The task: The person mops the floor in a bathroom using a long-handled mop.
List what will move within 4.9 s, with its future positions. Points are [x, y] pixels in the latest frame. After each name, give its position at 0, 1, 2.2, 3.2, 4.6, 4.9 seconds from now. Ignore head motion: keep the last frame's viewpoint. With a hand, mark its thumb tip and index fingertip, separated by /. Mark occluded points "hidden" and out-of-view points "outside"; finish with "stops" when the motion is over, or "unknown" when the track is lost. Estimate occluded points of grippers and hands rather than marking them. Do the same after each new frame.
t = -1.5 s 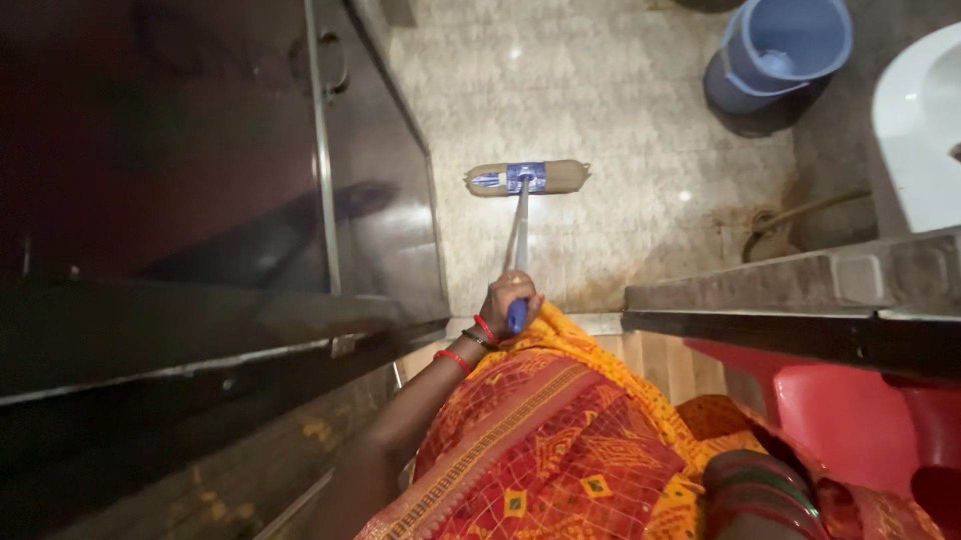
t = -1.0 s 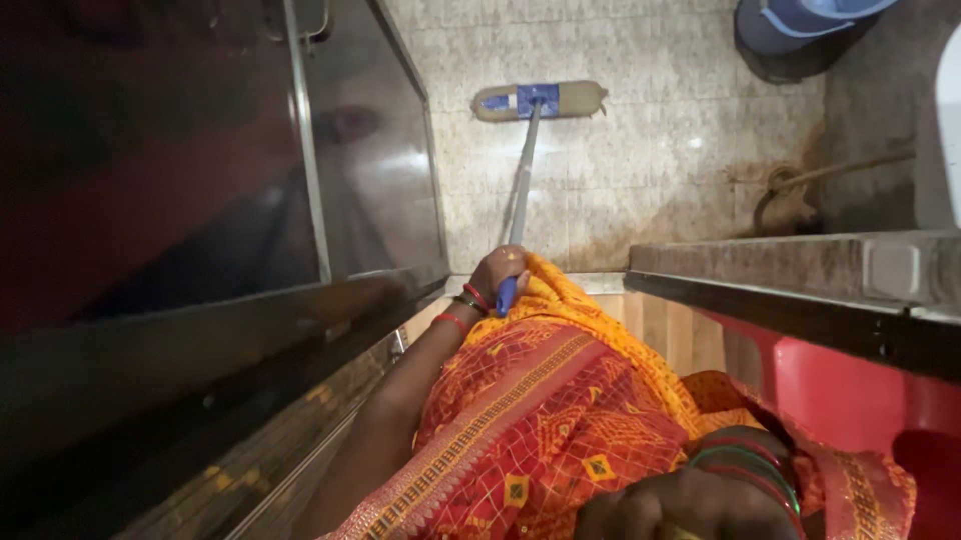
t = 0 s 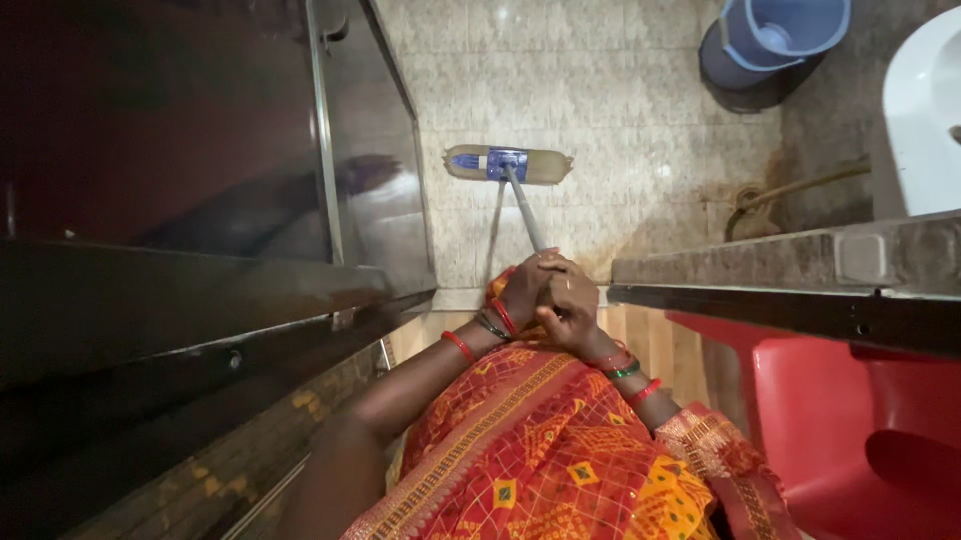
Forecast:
long-handled flat mop with blue and brown head: [509, 168] [524, 67] [523, 100] [530, 175] [546, 132] [555, 178]
left hand: [566, 294]/[564, 285] [542, 221]/[543, 213] [535, 247]/[539, 232] [518, 285]/[528, 259] [527, 265]/[537, 240] [523, 298]/[541, 271]
right hand: [535, 302]/[550, 306] [518, 236]/[522, 237] [507, 263]/[522, 263] [491, 313]/[504, 318] [496, 277]/[506, 287] [493, 307]/[497, 307]

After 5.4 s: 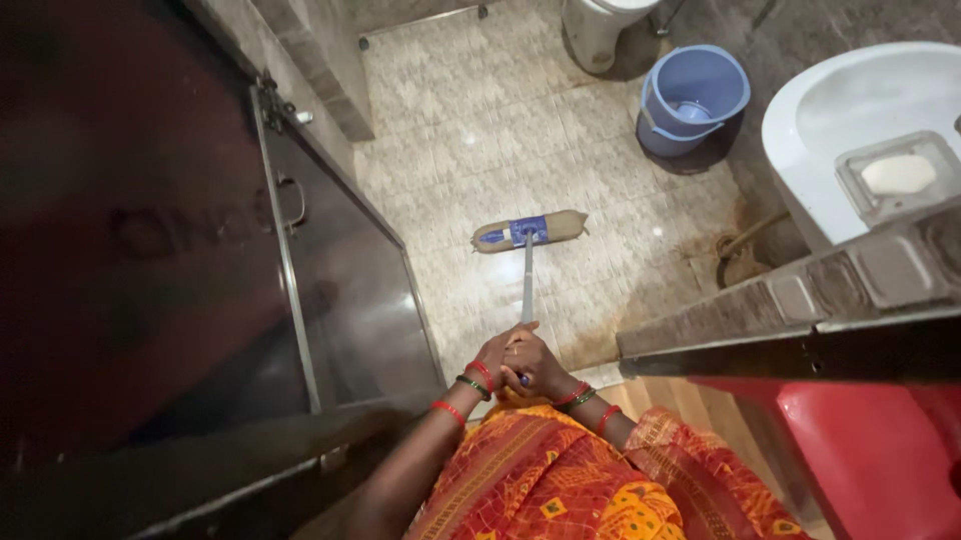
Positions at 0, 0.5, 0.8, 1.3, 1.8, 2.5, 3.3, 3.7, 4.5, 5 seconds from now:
long-handled flat mop with blue and brown head: [529, 235] [541, 173] [530, 218] [499, 293] [504, 222] [487, 258] [466, 277] [463, 201] [458, 284] [455, 259]
left hand: [523, 343]/[534, 327] [550, 311]/[554, 301] [544, 342]/[552, 328] [532, 387]/[531, 371] [531, 323]/[536, 313] [522, 357]/[521, 339] [564, 376]/[562, 368] [557, 306]/[557, 296] [526, 365]/[530, 343] [527, 369]/[528, 344]
right hand: [502, 368]/[511, 372] [526, 319]/[534, 323] [516, 354]/[526, 359] [498, 410]/[515, 412] [505, 342]/[512, 345] [490, 381]/[501, 383] [513, 405]/[532, 403] [512, 315]/[521, 319] [461, 382]/[454, 376] [465, 376]/[456, 365]

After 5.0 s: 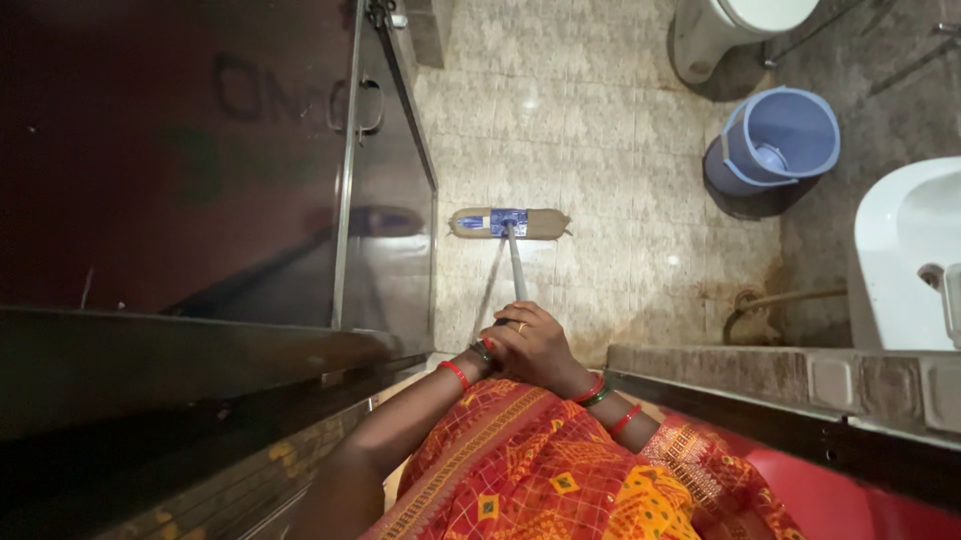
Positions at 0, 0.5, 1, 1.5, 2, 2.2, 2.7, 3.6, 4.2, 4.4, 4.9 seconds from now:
long-handled flat mop with blue and brown head: [509, 226] [533, 168] [540, 197] [533, 118] [520, 23] [509, 13] [509, 5] outside outside outside outside
left hand: [534, 353]/[542, 330] [549, 284]/[550, 265] [547, 299]/[548, 278] [536, 265]/[536, 234] [541, 164]/[547, 159] [544, 139]/[548, 123] [546, 133]/[548, 125] [538, 71]/[534, 67] [537, 49]/[527, 53] [531, 77]/[523, 79] [537, 45]/[540, 41]
right hand: [491, 345]/[487, 333] [527, 286]/[511, 275] [529, 291]/[521, 283] [516, 226]/[505, 209] [508, 118]/[505, 117] [504, 87]/[501, 83] [515, 34]/[507, 31] [526, 65]/[531, 31] [504, 167]/[500, 156] [518, 173]/[516, 164] [526, 162]/[523, 161]

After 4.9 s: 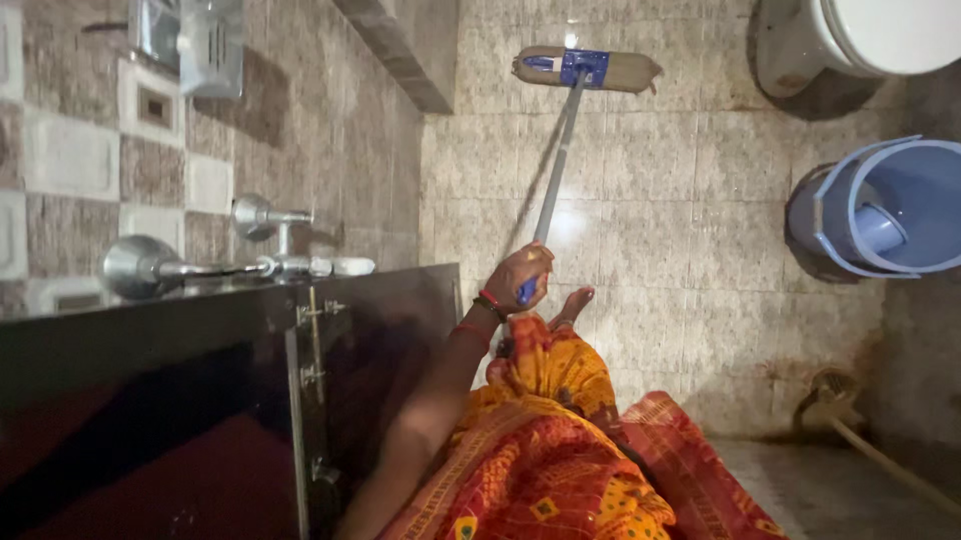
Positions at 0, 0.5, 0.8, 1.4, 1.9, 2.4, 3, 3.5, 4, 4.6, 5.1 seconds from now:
long-handled flat mop with blue and brown head: [583, 73] [609, 105] [589, 89] outside [605, 24] [680, 20] [683, 63] [645, 122] [740, 95] [690, 169] [747, 158]
left hand: [543, 279]/[548, 273] [525, 308]/[528, 310] [507, 307]/[511, 298] [563, 176]/[571, 154] [551, 205]/[566, 192] [570, 211]/[587, 193] [588, 215]/[605, 194] [555, 231]/[577, 237] [588, 268]/[619, 255] [583, 283]/[611, 271] [616, 272]/[639, 265]
right hand: [544, 352]/[542, 335] [541, 321]/[538, 308] [565, 250]/[566, 230] [518, 165]/[521, 142] [507, 149]/[516, 134] [538, 167]/[540, 153] [559, 163]/[559, 153] [514, 189]/[517, 181] [579, 220]/[583, 202] [593, 214]/[597, 208] [622, 228]/[628, 215]

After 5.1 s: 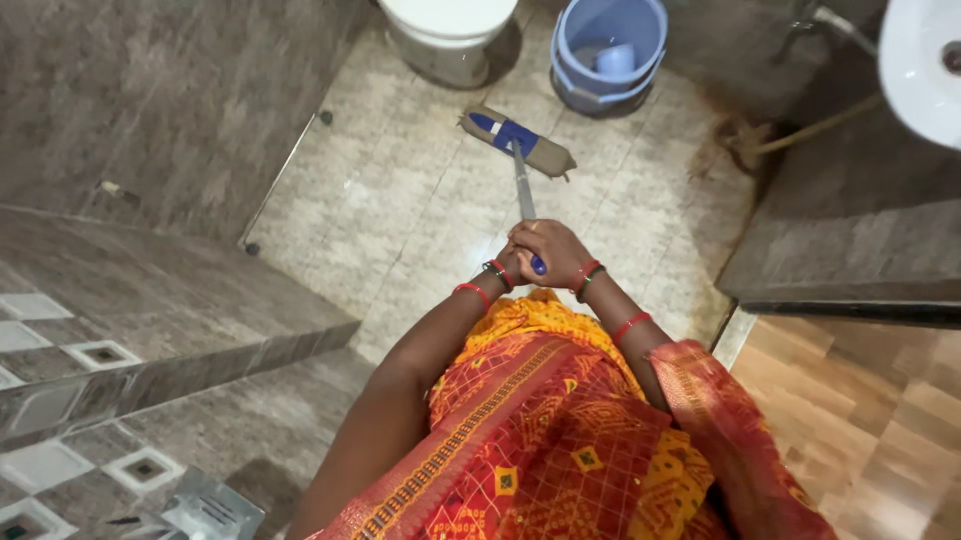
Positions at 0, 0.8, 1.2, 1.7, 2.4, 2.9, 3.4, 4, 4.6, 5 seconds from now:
long-handled flat mop with blue and brown head: [515, 144] [516, 190] [514, 181] [511, 148] [537, 145] [505, 112] [486, 173] [513, 138] [505, 143] [495, 176]
left hand: [555, 266]/[558, 245] [550, 275]/[551, 258] [559, 281]/[562, 260] [568, 244]/[569, 238] [549, 280]/[546, 272] [531, 262]/[532, 257] [512, 274]/[517, 265] [506, 280]/[511, 266] [523, 255]/[525, 249] [508, 281]/[514, 268]
right hand: [522, 256]/[514, 247] [501, 282]/[504, 280] [502, 280]/[505, 278] [524, 247]/[532, 244] [512, 246]/[514, 248] [484, 230]/[484, 232] [454, 254]/[455, 257] [458, 265]/[461, 262] [473, 232]/[474, 233] [447, 251]/[449, 253]

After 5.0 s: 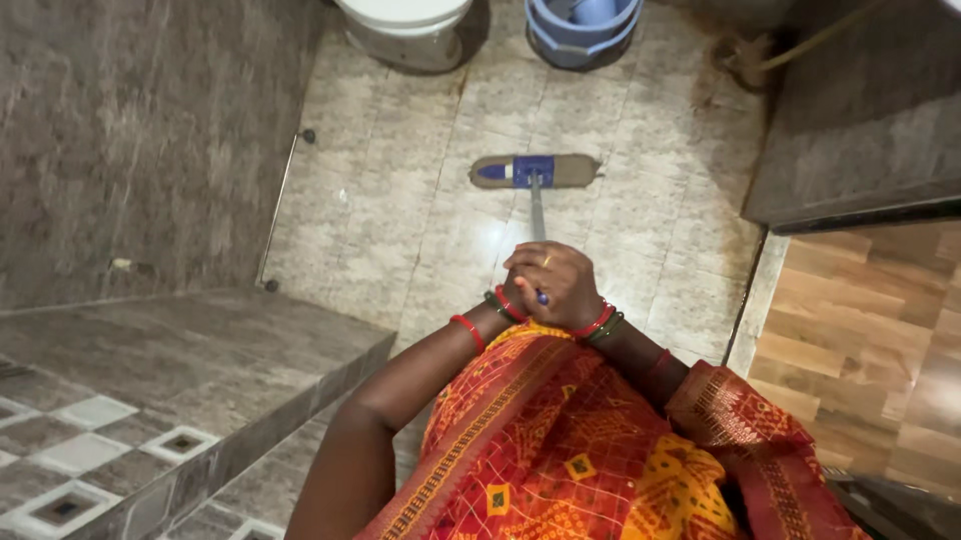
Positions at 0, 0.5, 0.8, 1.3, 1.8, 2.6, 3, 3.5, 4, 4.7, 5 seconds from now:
long-handled flat mop with blue and brown head: [535, 175] [534, 103] [530, 125] [509, 184] [513, 114] [500, 154] [505, 102] [503, 146] [505, 170] [521, 117] [521, 161]
left hand: [561, 275]/[563, 261] [565, 238]/[571, 231] [560, 251]/[566, 239] [563, 285]/[564, 271] [560, 233]/[569, 223] [560, 275]/[560, 267] [550, 241]/[555, 234] [552, 255]/[558, 245] [562, 277]/[563, 271] [562, 247]/[567, 223] [559, 280]/[561, 273]
right hand: [517, 272]/[517, 272] [528, 231]/[526, 228] [519, 247]/[518, 246] [509, 285]/[516, 288] [516, 230]/[515, 229] [498, 271]/[501, 273] [509, 233]/[508, 229] [506, 250]/[507, 252] [510, 267]/[520, 273] [525, 252]/[517, 242] [510, 281]/[507, 268]

